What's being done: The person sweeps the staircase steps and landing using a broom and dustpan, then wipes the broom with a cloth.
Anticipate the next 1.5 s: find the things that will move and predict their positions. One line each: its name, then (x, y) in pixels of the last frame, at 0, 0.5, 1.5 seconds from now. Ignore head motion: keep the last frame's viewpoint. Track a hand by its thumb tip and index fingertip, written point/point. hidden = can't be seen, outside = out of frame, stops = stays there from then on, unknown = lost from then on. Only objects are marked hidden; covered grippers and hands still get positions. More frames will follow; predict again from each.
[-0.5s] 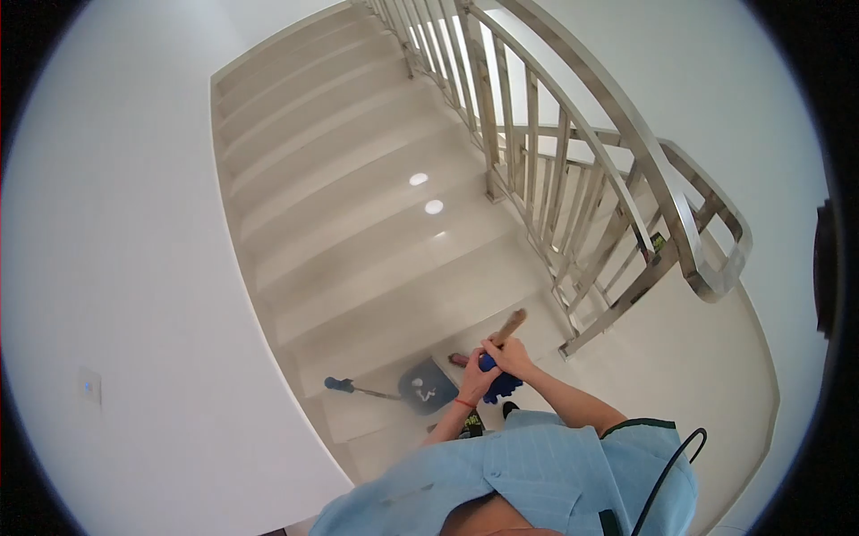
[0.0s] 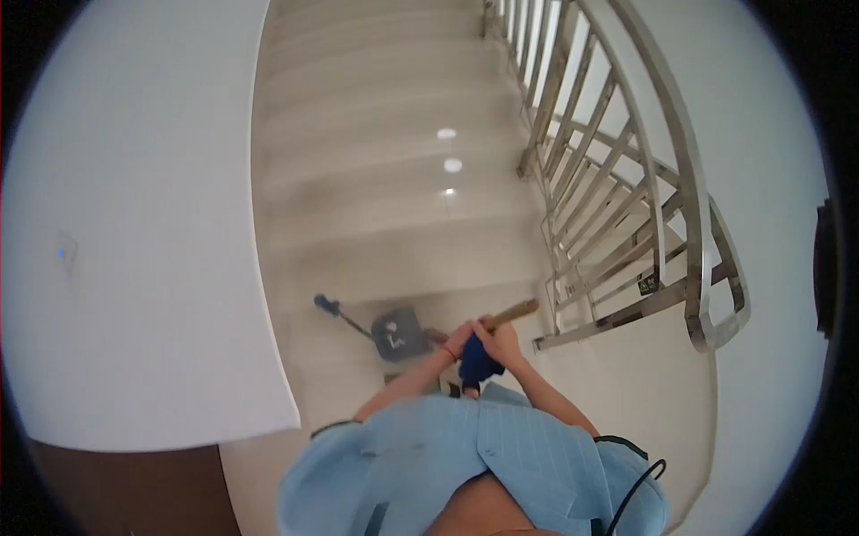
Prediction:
wooden-handled broom with red head: (478, 328) (475, 320) (388, 282)
blue cloth: (478, 362) (454, 363) (375, 327)
left hand: (480, 332)/(487, 325) (461, 332)/(463, 321) (343, 321)/(341, 323)
right hand: (477, 326)/(481, 325) (447, 328)/(449, 318) (368, 289)/(377, 289)

